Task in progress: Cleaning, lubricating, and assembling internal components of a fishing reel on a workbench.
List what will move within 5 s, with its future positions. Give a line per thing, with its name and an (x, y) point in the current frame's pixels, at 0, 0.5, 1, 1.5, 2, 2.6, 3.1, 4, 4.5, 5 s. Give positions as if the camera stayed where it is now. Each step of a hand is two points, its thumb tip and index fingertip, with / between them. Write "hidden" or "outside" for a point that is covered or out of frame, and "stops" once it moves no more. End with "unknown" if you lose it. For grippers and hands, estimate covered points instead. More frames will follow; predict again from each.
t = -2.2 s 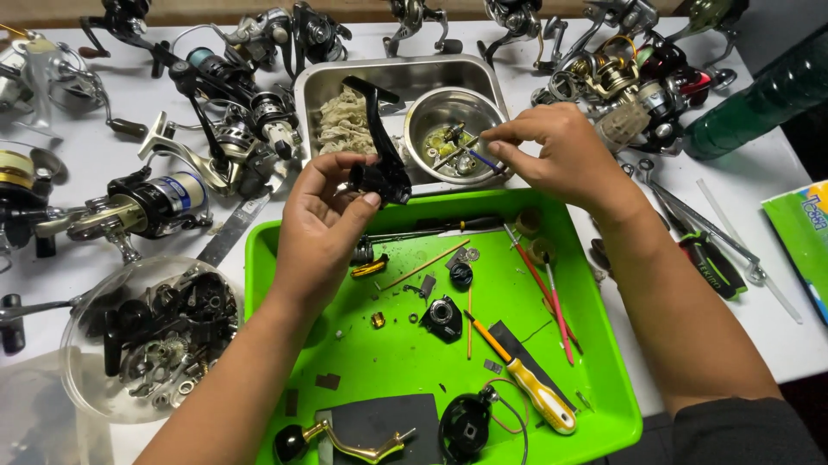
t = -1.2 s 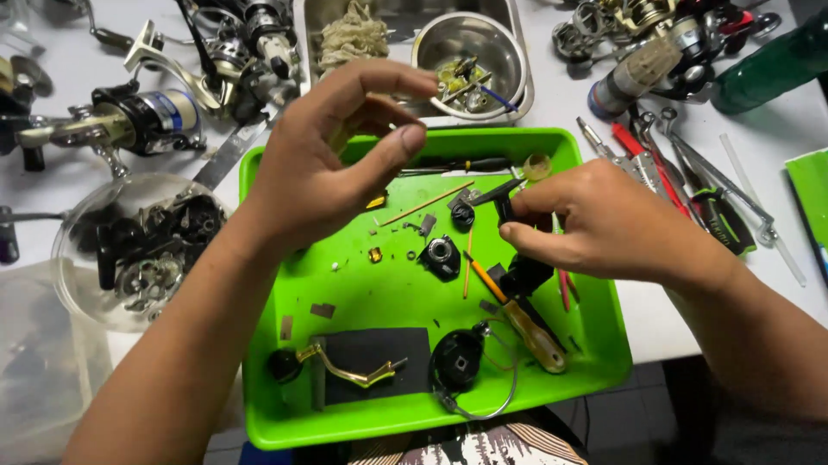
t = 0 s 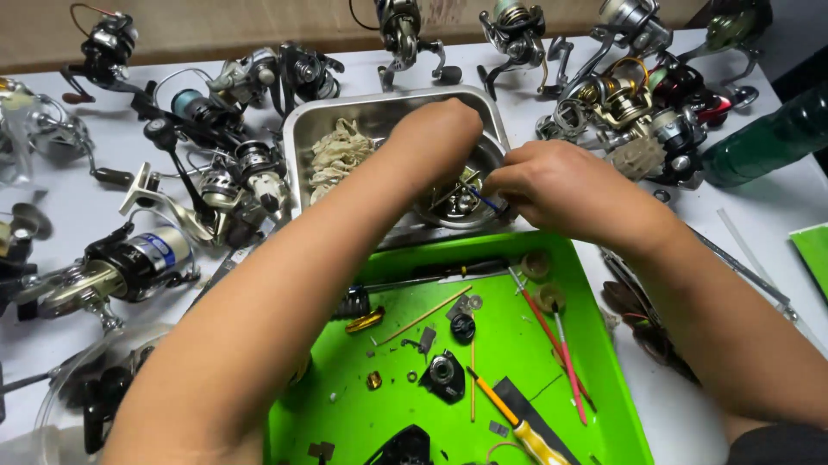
blue-handled small brush: (483, 198) (488, 175) (494, 150) (494, 138) (518, 122) (513, 122) (502, 138) (501, 140) (509, 130) (515, 124)
small gear with teal bearing: hidden hidden (454, 134) (450, 145) (452, 147) (453, 151) (446, 146) (446, 144) (449, 148) (452, 153)
left hand: (455, 145)/(456, 150) (468, 146)/(463, 145) (449, 126)/(451, 125) (441, 139)/(450, 132) (447, 141)/(453, 138) (447, 145)/(455, 140) (440, 135)/(444, 142) (440, 131)/(443, 139) (444, 138)/(449, 142) (449, 147)/(455, 143)
right hand: (507, 193)/(501, 195) (507, 209)/(491, 212) (487, 162)/(475, 152) (487, 148)/(481, 143) (507, 127)/(512, 121) (498, 134)/(498, 129) (495, 150)/(493, 144) (485, 151)/(486, 146) (495, 143)/(492, 137) (501, 138)/(500, 133)

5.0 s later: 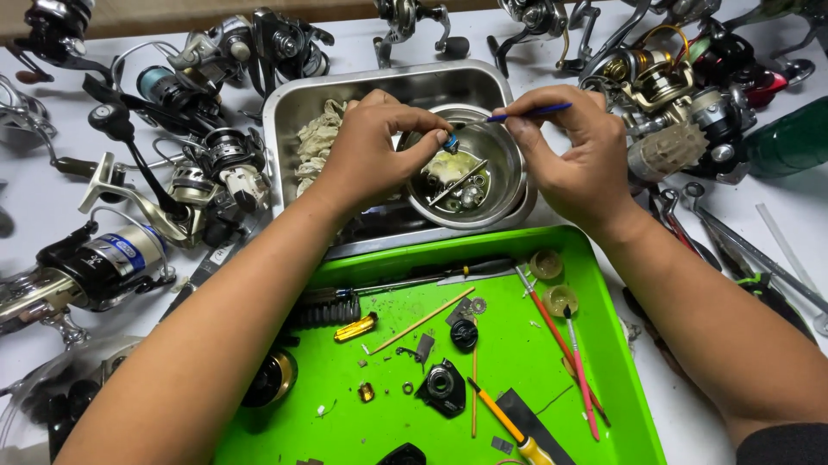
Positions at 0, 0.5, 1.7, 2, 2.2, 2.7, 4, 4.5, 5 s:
blue-handled small brush: (524, 114) (525, 116) (514, 129) (515, 129) (516, 128) (512, 124) (502, 140) (506, 137) (504, 133)
right hand: (505, 127)/(505, 122) (508, 126)/(504, 120) (498, 135)/(494, 131) (503, 130)/(498, 128) (505, 128)/(502, 125) (501, 129)/(499, 127) (488, 138)/(486, 133) stops

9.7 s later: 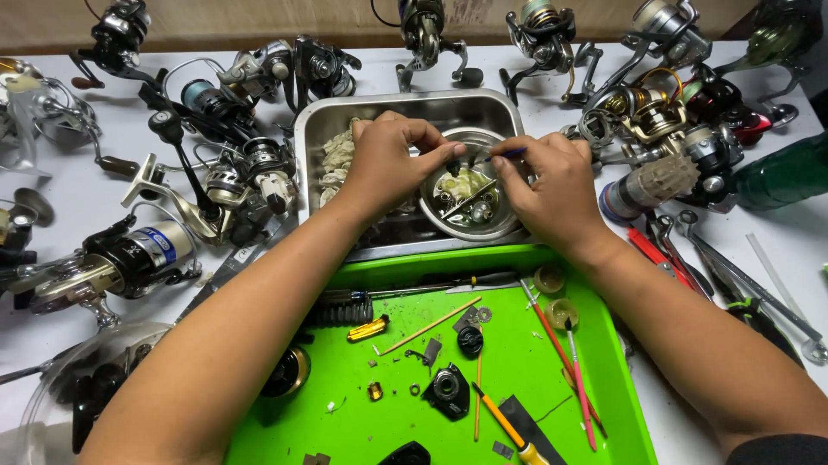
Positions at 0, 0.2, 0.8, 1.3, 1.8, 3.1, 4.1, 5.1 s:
blue-handled small brush: (506, 155) (508, 156) (503, 167) (501, 171) (501, 172) (514, 160) (492, 170) (507, 154)
small gear with teal bearing: (454, 165) (452, 166) (449, 163) (448, 164) (449, 160) (445, 146) (469, 157) (454, 145)
left hand: (464, 149)/(450, 153) (460, 149)/(447, 152) (455, 145)/(441, 152) (455, 143)/(441, 153) (457, 135)/(446, 146) (449, 129)/(445, 136) (469, 142)/(469, 140) (450, 139)/(454, 129)
right hand: (498, 161)/(495, 154) (499, 163)/(496, 155) (490, 165)/(491, 157) (489, 168)/(488, 162) (491, 168)/(490, 162) (498, 165)/(496, 158) (481, 174)/(480, 169) (497, 161)/(494, 152)

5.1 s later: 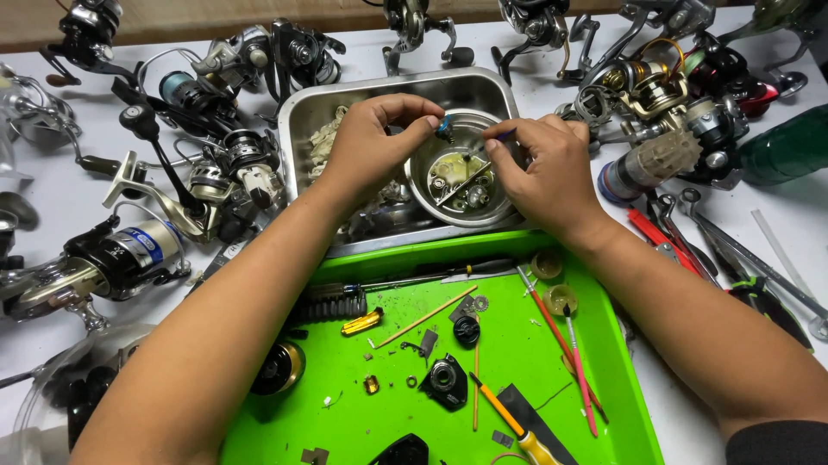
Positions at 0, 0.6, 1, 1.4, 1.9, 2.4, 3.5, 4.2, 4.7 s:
blue-handled small brush: (499, 137) (513, 137) (520, 125) (510, 136) (509, 142) (519, 130) (532, 104) (508, 141) (510, 141)
left hand: (440, 123)/(443, 112) (435, 125)/(442, 117) (436, 126)/(442, 121) (436, 126)/(443, 123) (439, 127)/(443, 125) (442, 133)/(446, 133) (445, 127)/(442, 145) (438, 130)/(440, 136) (440, 131)/(440, 137)
right hand: (489, 144)/(485, 135) (506, 135)/(497, 131) (512, 127)/(500, 125) (505, 132)/(498, 129) (500, 140)/(493, 137) (514, 128)/(502, 129) (527, 107)/(518, 106) (501, 139)/(491, 140) (502, 140)/(492, 141)

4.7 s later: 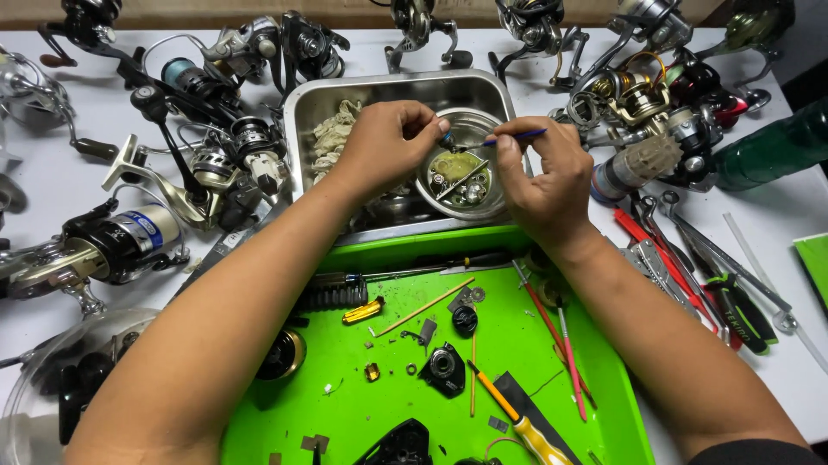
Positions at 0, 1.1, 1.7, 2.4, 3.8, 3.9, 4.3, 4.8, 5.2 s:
blue-handled small brush: (512, 137) (494, 151) (496, 152) (496, 154) (508, 143) (507, 148) (500, 149) (504, 145) (496, 152)
right hand: (505, 135)/(495, 136) (488, 150)/(482, 150) (491, 152)/(481, 153) (494, 153)/(487, 152) (500, 141)/(493, 137) (494, 146)/(489, 142) stops

